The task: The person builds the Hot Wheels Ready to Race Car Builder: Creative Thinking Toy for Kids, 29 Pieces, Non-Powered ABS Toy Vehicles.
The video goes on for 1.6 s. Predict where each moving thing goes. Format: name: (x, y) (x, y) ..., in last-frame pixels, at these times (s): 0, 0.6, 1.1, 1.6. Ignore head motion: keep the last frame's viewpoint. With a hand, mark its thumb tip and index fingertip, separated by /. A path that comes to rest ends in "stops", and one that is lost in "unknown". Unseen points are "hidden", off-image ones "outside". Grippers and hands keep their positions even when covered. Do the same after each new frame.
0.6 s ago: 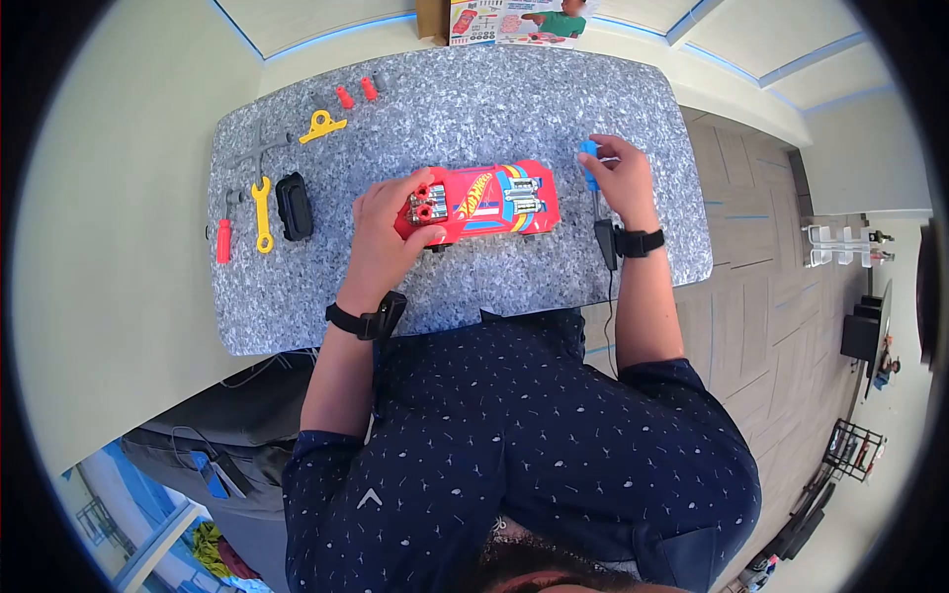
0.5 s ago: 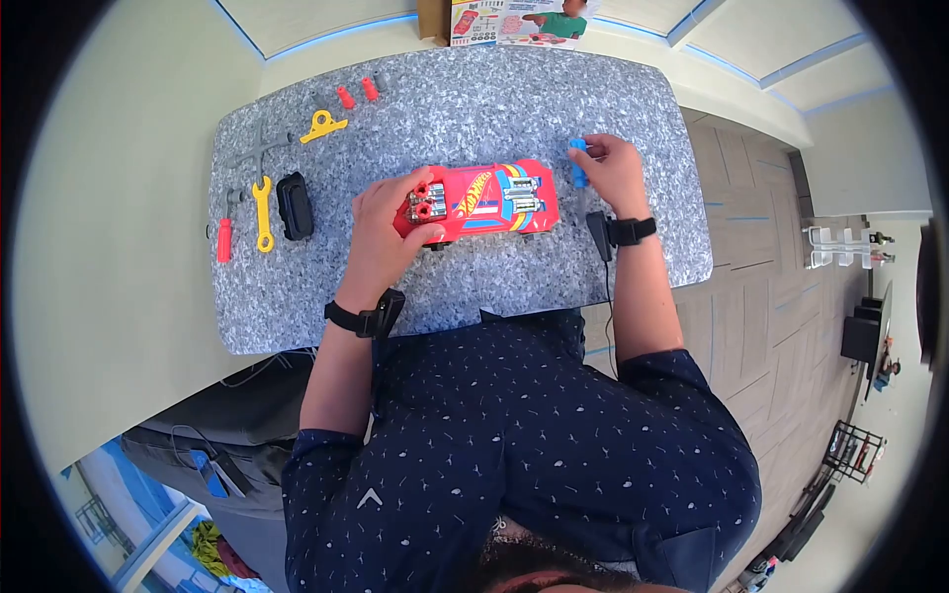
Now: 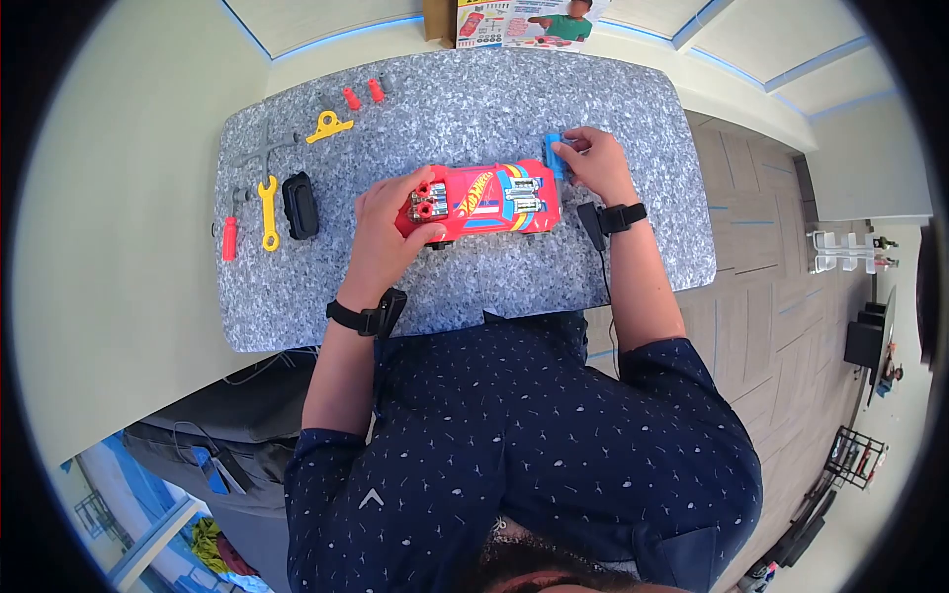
left hand: (436, 232)/(428, 172) (435, 231)/(428, 170) (436, 231)/(427, 171) (240, 269)/(168, 102)
right hand: (553, 145)/(565, 140) (554, 145)/(564, 140) (554, 144)/(564, 140) (575, 141)/(584, 140)

